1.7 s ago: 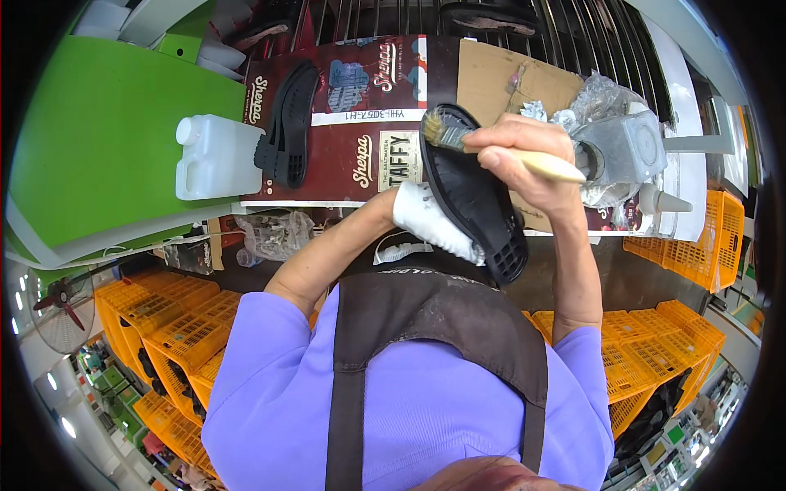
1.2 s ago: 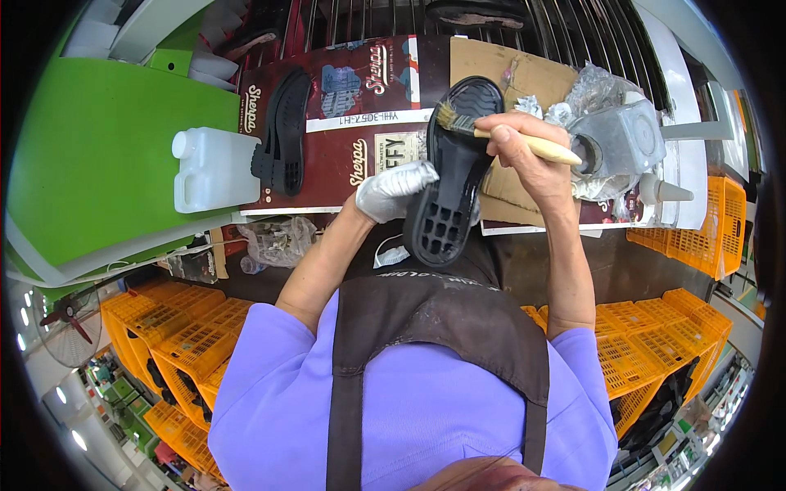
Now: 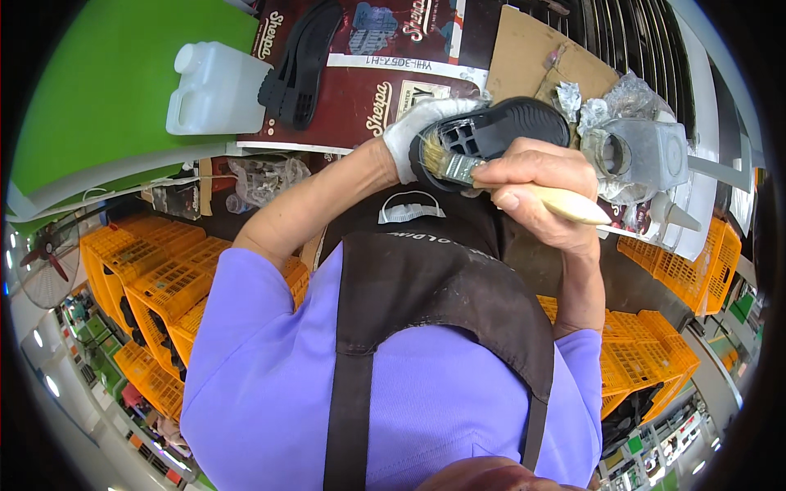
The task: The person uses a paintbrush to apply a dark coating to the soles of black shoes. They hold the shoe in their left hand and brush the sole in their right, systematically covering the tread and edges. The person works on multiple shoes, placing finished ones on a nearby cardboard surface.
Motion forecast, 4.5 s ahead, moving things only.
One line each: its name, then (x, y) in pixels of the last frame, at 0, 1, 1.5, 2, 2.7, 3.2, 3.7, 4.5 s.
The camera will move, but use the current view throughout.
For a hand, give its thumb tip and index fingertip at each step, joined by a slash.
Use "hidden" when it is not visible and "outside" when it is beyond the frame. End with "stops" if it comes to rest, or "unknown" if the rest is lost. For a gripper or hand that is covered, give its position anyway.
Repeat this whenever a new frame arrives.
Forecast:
wooden-handled paintbrush: (510, 187) (574, 174) (535, 171) (511, 186) (497, 164) (540, 139) (481, 192) (550, 175)
black shoe sole: (491, 139) (468, 156) (478, 144) (479, 116) (472, 113) (476, 109) (464, 96) (457, 86)
left hand: (469, 105)/(495, 116) (451, 109)/(471, 148) (457, 98)/(485, 137) (444, 94)/(483, 118) (414, 89)/(460, 108) (445, 116)/(473, 119) (424, 81)/(472, 97) (400, 67)/(457, 74)
right hand: (494, 200)/(485, 170) (582, 187)/(561, 173) (526, 190)/(521, 169) (494, 190)/(494, 170) (501, 186)/(484, 165) (524, 129)/(522, 119) (464, 201)/(462, 178) (538, 180)/(535, 161)

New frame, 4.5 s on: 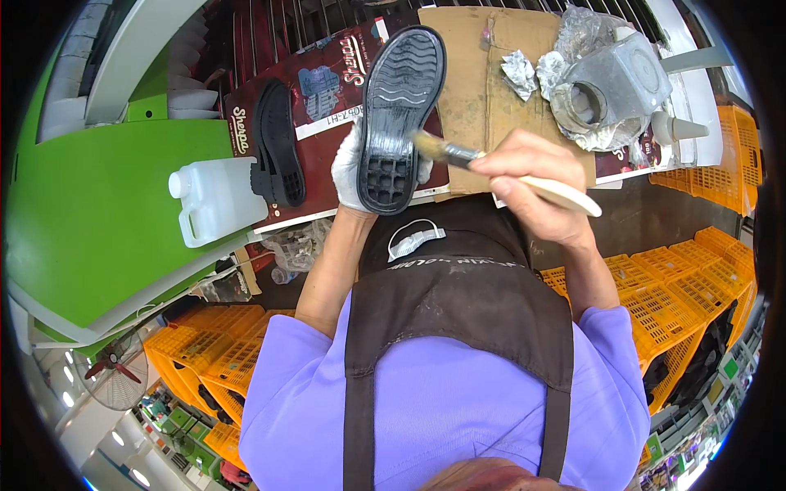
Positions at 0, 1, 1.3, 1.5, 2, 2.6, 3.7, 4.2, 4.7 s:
wooden-handled paintbrush: (504, 172) (559, 133) (553, 135) (552, 135) (557, 134) (563, 152) (577, 146) (633, 146) (600, 113)
black shoe sole: (398, 120) (374, 128) (373, 128) (373, 127) (395, 129) outside (460, 58) stops
black shoe sole: (265, 144) (265, 144) (265, 144) (265, 144) (265, 144) (265, 144) (265, 139) (291, 138) (255, 151)
left hand: (345, 125)/(394, 108) (365, 151)/(383, 92) (379, 161)/(374, 86) (380, 157)/(373, 85) (365, 131)/(417, 119) outside (273, 130)/(253, 130) (316, 163)/(270, 143) (220, 154)/(288, 114)
right hand: (495, 182)/(481, 166) (561, 132)/(546, 114) (554, 131)/(537, 116) (551, 130)/(535, 116) (554, 130)/(542, 118) (563, 146)/(553, 135) (574, 142)/(566, 127) (628, 135)/(624, 123) (588, 106)/(589, 105)

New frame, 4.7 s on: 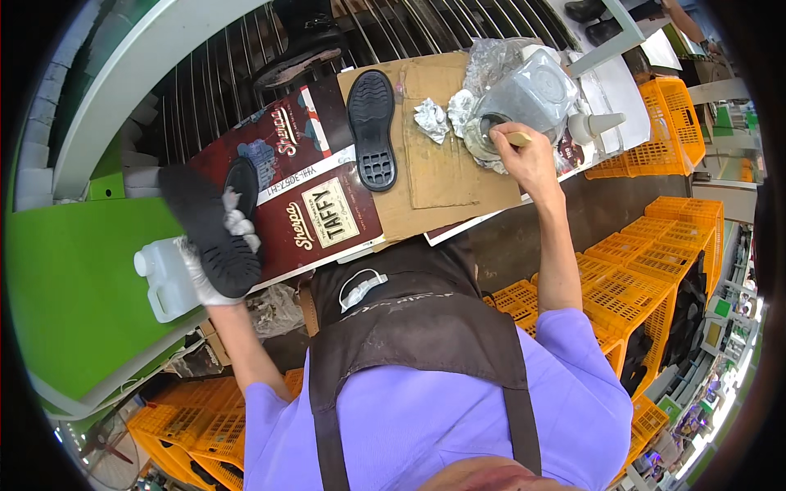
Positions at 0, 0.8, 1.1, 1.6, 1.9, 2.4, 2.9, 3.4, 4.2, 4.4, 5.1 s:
wooden-handled paintbrush: (510, 136) (536, 144) (542, 158) (529, 189) (501, 184) (474, 186) (440, 202) (422, 217) (418, 220) (416, 213) (435, 145)
black shoe sole: (209, 231) (362, 144) (353, 148) (365, 157) (367, 166) (373, 174) (379, 176) (387, 180) (413, 183) (413, 187) (407, 198)
left hand: (180, 237)/(232, 194) (329, 161)/(378, 138) (391, 178)/(371, 119) (430, 174)/(408, 129) (430, 184)/(398, 126) (429, 194)/(409, 141) (432, 191)/(388, 130) (429, 200)/(408, 157) (435, 229)/(432, 217) (435, 231)/(437, 216) (408, 230)/(419, 195)
right hand: (497, 133)/(498, 132) (526, 130)/(520, 137) (536, 150)/(531, 148) (520, 201)/(522, 167) (475, 202)/(492, 160) (453, 203)/(463, 158) (419, 224)/(427, 176) (401, 236)/(406, 189) (393, 240)/(397, 200) (393, 230)/(393, 196) (419, 151)/(411, 137)

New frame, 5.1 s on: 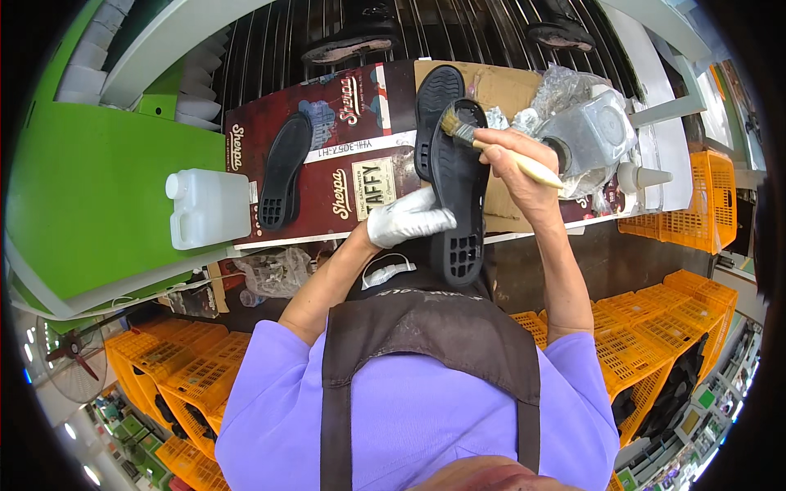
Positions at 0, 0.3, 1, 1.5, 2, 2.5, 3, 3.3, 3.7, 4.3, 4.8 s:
wooden-handled paintbrush: (501, 150) (495, 160) (472, 200) (459, 219) (456, 235) (450, 231) (455, 221) (506, 195) (520, 198) (454, 219) (429, 215)
black shoe sole: (459, 193) (450, 189) (433, 176) (419, 169) (429, 179) (435, 210) (441, 225) (434, 203) (379, 159) (403, 185) (425, 188)
left hand: (453, 222)/(469, 194) (433, 197)/(460, 188) (393, 169)/(431, 169) (385, 150)/(428, 146) (401, 153)/(436, 151) (423, 181)/(447, 193) (426, 203)/(450, 212) (421, 170)/(452, 189) (440, 170)/(431, 133) (449, 199)/(433, 143) (455, 230)/(458, 215)
right hand: (485, 151)/(481, 136) (480, 161)/(474, 145) (455, 205)/(450, 184) (444, 228)/(438, 207) (443, 248)/(432, 222) (451, 253)/(431, 230) (465, 243)/(442, 236) (516, 211)/(496, 206) (533, 220)/(516, 178) (431, 223)/(441, 190) (401, 221)/(404, 198)

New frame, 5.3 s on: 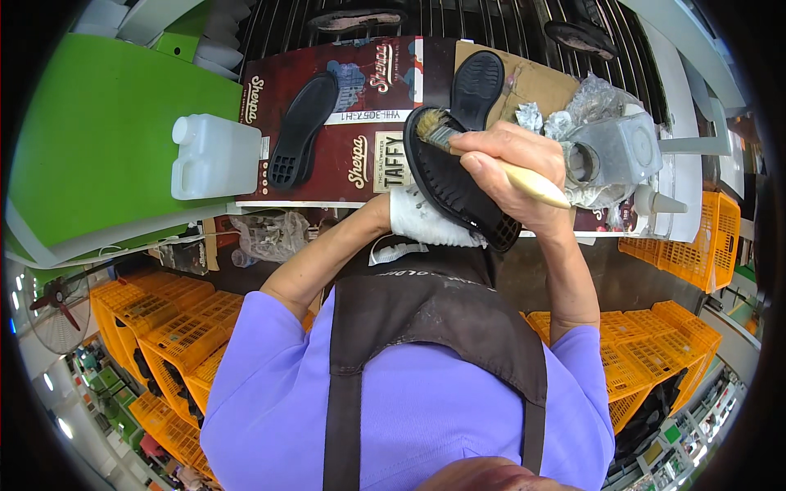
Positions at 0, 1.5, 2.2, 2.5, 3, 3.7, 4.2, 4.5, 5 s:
wooden-handled paintbrush: (490, 160) (468, 191) (479, 154) (486, 147) (493, 153) (478, 197) (473, 215) (469, 215) (483, 212)
black shoe sole: (459, 180) (462, 164) (470, 188) (461, 190) (452, 173) (436, 142) (449, 166) (454, 190) (454, 210)
left hand: (471, 240)/(494, 210) (482, 207)/(486, 202) (475, 247)/(497, 214) (464, 240)/(486, 213) (438, 189)/(456, 175) (406, 135)/(443, 132) (420, 137)/(450, 139) (431, 156)/(458, 167) (445, 175)/(460, 193)
right hand: (462, 157)/(465, 143) (447, 189)/(456, 165) (464, 161)/(455, 148) (473, 150)/(462, 142) (481, 152)/(470, 145) (462, 197)/(455, 186) (464, 224)/(448, 208) (468, 234)/(447, 220) (492, 234)/(471, 230)

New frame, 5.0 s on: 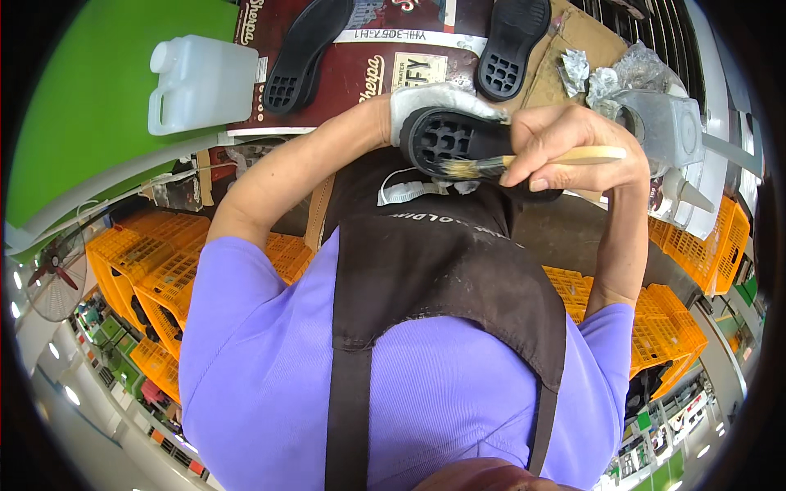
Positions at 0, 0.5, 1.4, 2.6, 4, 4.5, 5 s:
wooden-handled paintbrush: (531, 161) (535, 157) (533, 126) (586, 49) (657, 161) (646, 165) (624, 162)
black shoe sole: (484, 151) (499, 88) (483, 85) (475, 75) (499, 63) hidden hidden
black shoe sole: (306, 50) (306, 50) (306, 50) (306, 50) (306, 50) (309, 42) (313, 34)
left hand: (478, 109)/(493, 133) (449, 55)/(493, 61) (441, 61)/(486, 81) (448, 78)/(481, 83) (457, 42)/(513, 62) unknown
right hand: (538, 189)/(514, 181) (530, 175)/(521, 157) (521, 134)/(504, 123) (568, 33)/(566, 21) (650, 172)/(650, 152) (649, 174)/(644, 155) (623, 160)/(623, 147)

